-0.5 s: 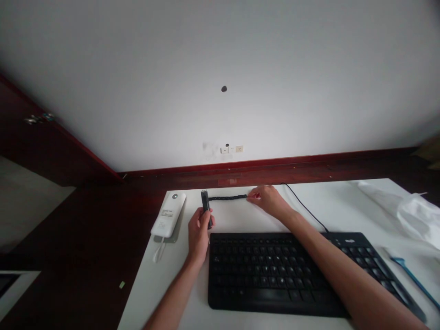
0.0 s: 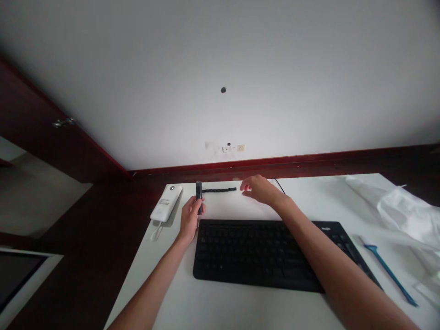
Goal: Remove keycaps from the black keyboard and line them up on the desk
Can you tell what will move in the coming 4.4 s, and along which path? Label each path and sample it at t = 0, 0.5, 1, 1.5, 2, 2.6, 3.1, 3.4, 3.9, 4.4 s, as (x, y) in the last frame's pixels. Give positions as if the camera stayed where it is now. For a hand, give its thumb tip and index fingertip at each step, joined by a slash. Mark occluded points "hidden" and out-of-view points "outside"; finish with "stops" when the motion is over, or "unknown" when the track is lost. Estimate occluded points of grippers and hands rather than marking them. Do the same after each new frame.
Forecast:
black keycap: hidden hidden (251, 207) (244, 188) (238, 188) stops
black keycap: hidden hidden hidden hidden hidden hidden (261, 225) (256, 199) (244, 186) (243, 188)
right hand: (245, 193)/(242, 193) (262, 233)/(254, 227) (256, 211)/(249, 210) (250, 191)/(243, 190) (243, 189)/(236, 187) (246, 192)/(242, 190) (265, 229)/(258, 228) (261, 201)/(255, 199) (249, 189)/(243, 187) (246, 189)/(241, 186)

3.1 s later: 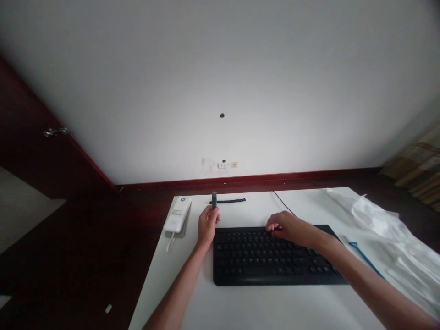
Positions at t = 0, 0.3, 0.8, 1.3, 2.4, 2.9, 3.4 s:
black keycap: (270, 230) (263, 208) (248, 198) stops
black keycap: hidden hidden hidden hidden (276, 231) (260, 200) (251, 198)
right hand: (274, 233)/(268, 233) (267, 209)/(261, 208) (253, 200)/(247, 198) (251, 200)/(245, 198) (279, 230)/(272, 230) (262, 202)/(258, 201) (255, 200)/(249, 198)

